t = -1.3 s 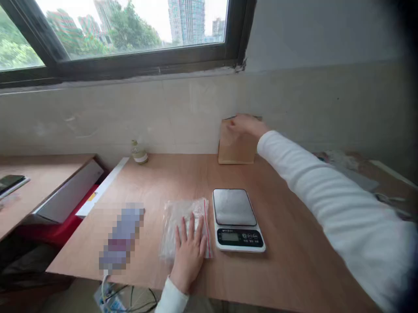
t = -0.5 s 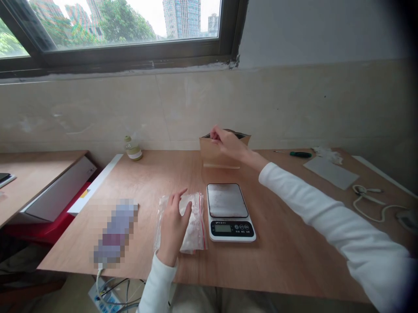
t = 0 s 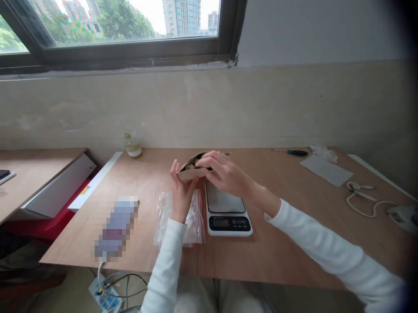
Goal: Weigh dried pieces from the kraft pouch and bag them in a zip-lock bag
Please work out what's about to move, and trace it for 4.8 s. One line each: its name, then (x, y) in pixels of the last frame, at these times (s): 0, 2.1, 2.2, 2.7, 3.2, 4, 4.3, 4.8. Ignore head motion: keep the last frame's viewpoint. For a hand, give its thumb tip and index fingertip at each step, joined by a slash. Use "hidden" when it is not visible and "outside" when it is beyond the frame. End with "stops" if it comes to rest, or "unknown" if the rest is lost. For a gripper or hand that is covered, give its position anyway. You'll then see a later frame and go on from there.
right hand: (207, 172)/(199, 172) (212, 179)/(204, 184) (211, 177)/(202, 180) (211, 180)/(203, 175) (228, 192)/(230, 179) (231, 185)/(226, 183) (205, 182)/(204, 181) (200, 182)/(197, 178)

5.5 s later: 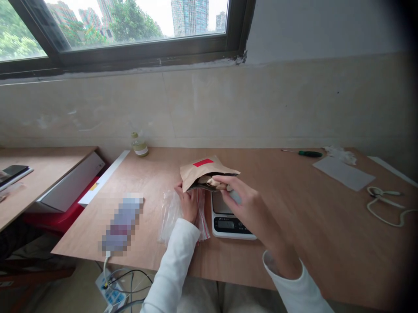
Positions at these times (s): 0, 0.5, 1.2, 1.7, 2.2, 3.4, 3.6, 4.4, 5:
bunch of tan dried pieces: (215, 183) (229, 205) (224, 196) stops
bunch of cream dried slices: hidden hidden hidden hidden hidden (210, 182) (214, 182) (239, 199) hidden
right hand: (225, 191)/(215, 182) (239, 210)/(231, 205) (236, 194)/(220, 188) (216, 183)/(209, 180) (207, 183)/(205, 184) (214, 184)/(207, 184) (223, 184)/(215, 184) (245, 202)/(246, 202) (210, 185)/(198, 183)

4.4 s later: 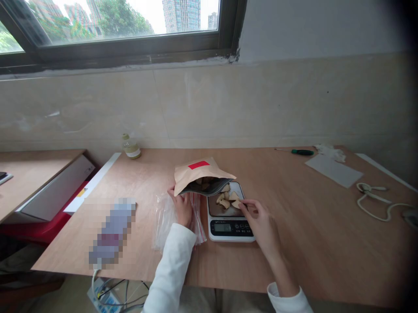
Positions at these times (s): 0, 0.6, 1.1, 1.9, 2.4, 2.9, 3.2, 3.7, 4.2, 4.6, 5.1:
pale dried slice: (225, 188) (225, 188) (225, 188) (225, 188) (225, 188) (225, 188) (225, 188) (222, 162) (231, 172) (235, 188) (235, 190)
right hand: (242, 204)/(242, 203) (205, 189)/(193, 188) unknown

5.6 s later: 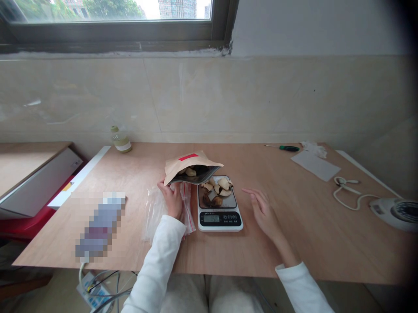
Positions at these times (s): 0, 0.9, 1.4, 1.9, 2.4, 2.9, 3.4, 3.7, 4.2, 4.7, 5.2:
kraft paper pouch: (189, 160) (183, 144) stops
clear zip-lock bag with red seal: (168, 211) (168, 211) (166, 217) (164, 237) (196, 229) (210, 235) (182, 212) (184, 209) (190, 209) (191, 206) (193, 203)
bunch of cream dried slices: (225, 192) (225, 192) (225, 192) (225, 192) (225, 192) (225, 192) (225, 192) (225, 192) (225, 192) (228, 189) (220, 179)
bunch of dark brown dried pieces: (212, 201) (212, 201) (212, 201) (212, 201) (212, 201) (212, 201) (211, 201) (217, 194) (190, 210) (192, 210) (193, 207)
right hand: (253, 197)/(243, 192) (255, 211)/(244, 203) (232, 233)/(221, 225) (212, 255)/(199, 254) (214, 244)/(205, 237) (239, 233)/(230, 235) (218, 207)/(213, 200) (223, 205)/(218, 195) (228, 191)/(218, 177) (224, 191)/(223, 181) (220, 185)/(222, 181)

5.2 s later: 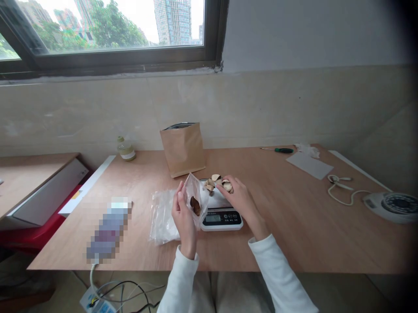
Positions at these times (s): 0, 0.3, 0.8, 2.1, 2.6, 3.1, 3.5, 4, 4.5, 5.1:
clear zip-lock bag with red seal: (195, 203) (198, 202) (197, 202) (194, 203) (197, 196) (216, 202) (223, 218) (223, 222) (222, 221) (226, 226)
bunch of tan dried pieces: (209, 187) hidden hidden (190, 198) (195, 196) (214, 205) (223, 220) (222, 225) (220, 224) (226, 229)
bunch of cream dried slices: (219, 180) (208, 183) (199, 194) hidden hidden hidden hidden hidden hidden hidden
bunch of dark brown dried pieces: (195, 206) (196, 205) (196, 208) hidden hidden hidden (228, 233) (230, 240) (229, 236) (238, 244)
left hand: (180, 193)/(182, 184) (185, 192)/(187, 183) (182, 194)/(183, 185) (177, 194)/(180, 184) (179, 204)/(177, 187) (192, 197)/(197, 192) (194, 201)/(199, 205) (192, 204)/(197, 205) (188, 207)/(195, 210) (194, 210)/(195, 210)
right hand: (219, 186)/(221, 182) (210, 185)/(211, 188) (196, 185)/(202, 177) (199, 188)/(199, 181) (205, 215)/(210, 194) (241, 202)/(236, 205) (254, 201)/(247, 206) (256, 210)/(248, 211) (251, 208)/(242, 208) (264, 212)/(254, 211)

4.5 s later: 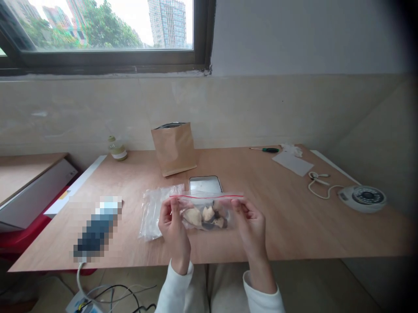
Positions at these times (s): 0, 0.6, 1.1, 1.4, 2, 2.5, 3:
clear zip-lock bag with red seal: (206, 213) (211, 218) (212, 221) (210, 219) (209, 219) (209, 219) (204, 216)
bunch of tan dried pieces: (204, 217) (211, 221) (212, 224) (209, 222) (209, 222) (207, 221) (202, 221)
bunch of dark brown dried pieces: (210, 224) (218, 230) (220, 235) (218, 232) (217, 231) (215, 229) hidden
left hand: (175, 201)/(183, 205) (181, 204)/(183, 205) (181, 209)/(181, 212) (176, 206)/(179, 208) (178, 207)/(180, 209) (181, 211)/(180, 212) (193, 213)/(194, 212)
right hand: (233, 201)/(226, 202) (245, 203)/(237, 204) (244, 205)/(239, 208) (244, 205)/(235, 202) (239, 206)/(236, 207) (236, 206)/(236, 201) (201, 207)/(199, 215)

